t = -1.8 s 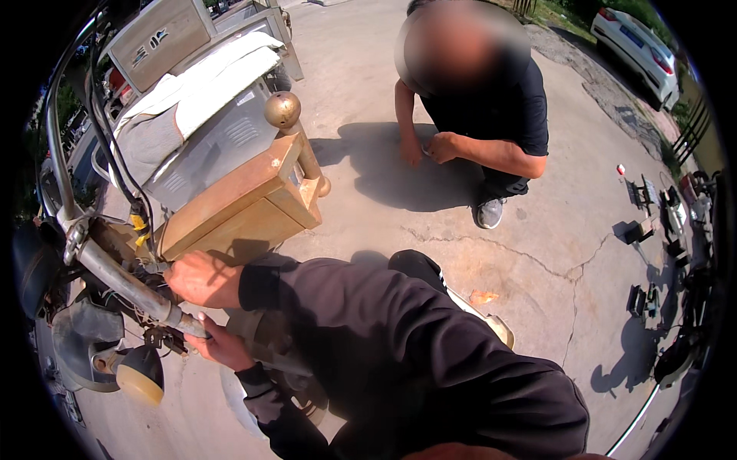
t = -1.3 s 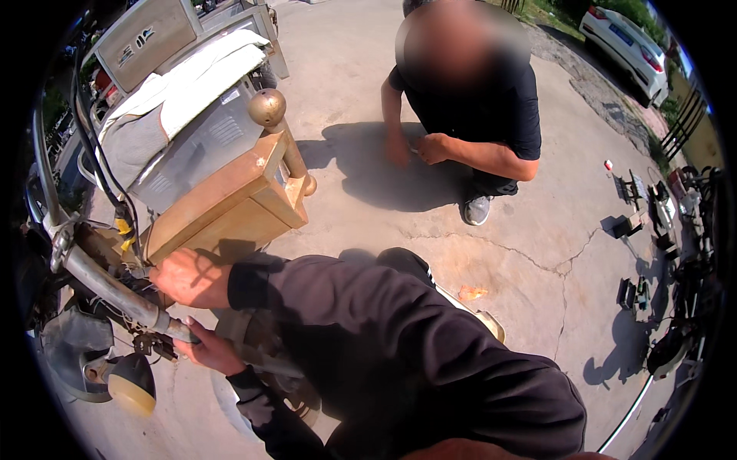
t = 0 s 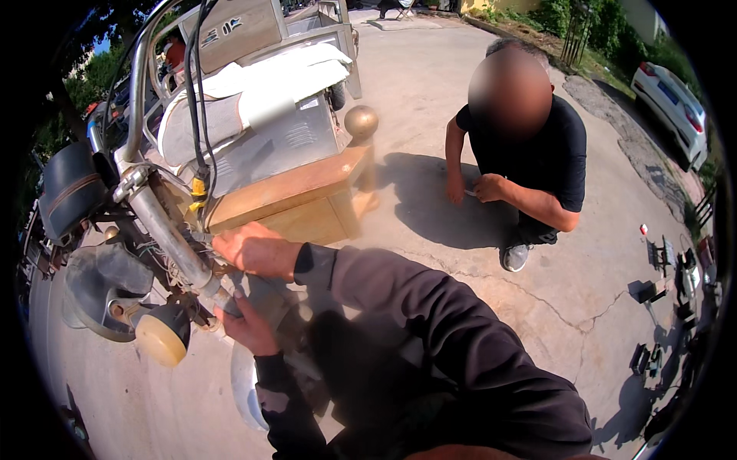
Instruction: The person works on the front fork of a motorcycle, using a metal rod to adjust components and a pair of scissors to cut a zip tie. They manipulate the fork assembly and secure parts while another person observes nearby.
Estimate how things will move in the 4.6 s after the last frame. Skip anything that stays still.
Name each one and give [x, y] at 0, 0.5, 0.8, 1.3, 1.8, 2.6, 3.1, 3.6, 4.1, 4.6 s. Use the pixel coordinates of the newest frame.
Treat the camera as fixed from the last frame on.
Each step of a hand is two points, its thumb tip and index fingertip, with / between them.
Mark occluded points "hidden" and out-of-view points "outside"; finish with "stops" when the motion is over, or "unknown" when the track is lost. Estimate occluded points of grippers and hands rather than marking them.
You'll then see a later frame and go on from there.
right hand: [235, 260]/[225, 249] [236, 257]/[227, 243] [229, 258]/[228, 247] [220, 242]/[231, 241] [208, 231]/[216, 224] [227, 249]/[233, 256] [214, 246]/[232, 249] [218, 249]/[236, 251] [214, 240]/[221, 236] [221, 243]/[235, 244]

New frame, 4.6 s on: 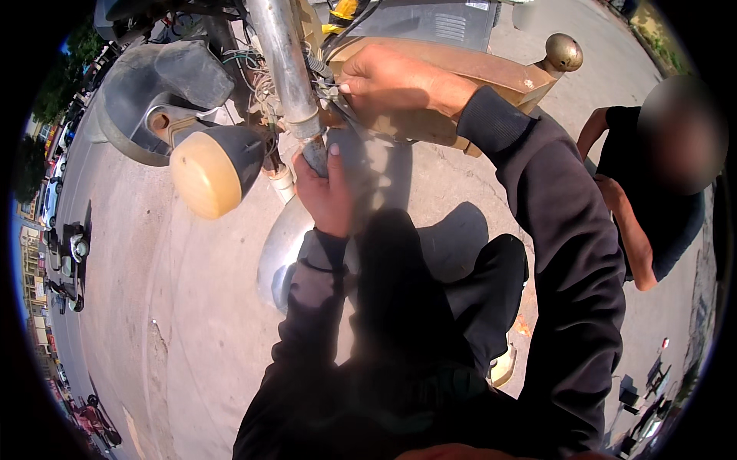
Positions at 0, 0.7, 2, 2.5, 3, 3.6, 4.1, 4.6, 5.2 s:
long curved white plastic panel: [502, 363] [502, 363] [502, 363] [502, 363] [502, 363] [502, 363] [502, 363] [502, 363] [501, 379]
metal ring: hidden hidden hidden [494, 350] [494, 350] [494, 350] [499, 344] [476, 367] [478, 422]
left hand: [333, 146]/[318, 145] [328, 151]/[313, 146] [332, 144]/[318, 145] [314, 138]/[299, 144] [305, 132]/[296, 139] [282, 137]/[276, 140] [349, 298]/[342, 266] [451, 360]/[458, 357] [469, 349]/[478, 347]
right hand: [343, 85]/[358, 94] [354, 100]/[351, 95] [349, 92]/[363, 95] [554, 294]/[552, 292] [505, 360]/[509, 361] [483, 351]/[495, 350] [492, 347]/[497, 347] [469, 371]/[472, 368] [470, 422]/[474, 422]

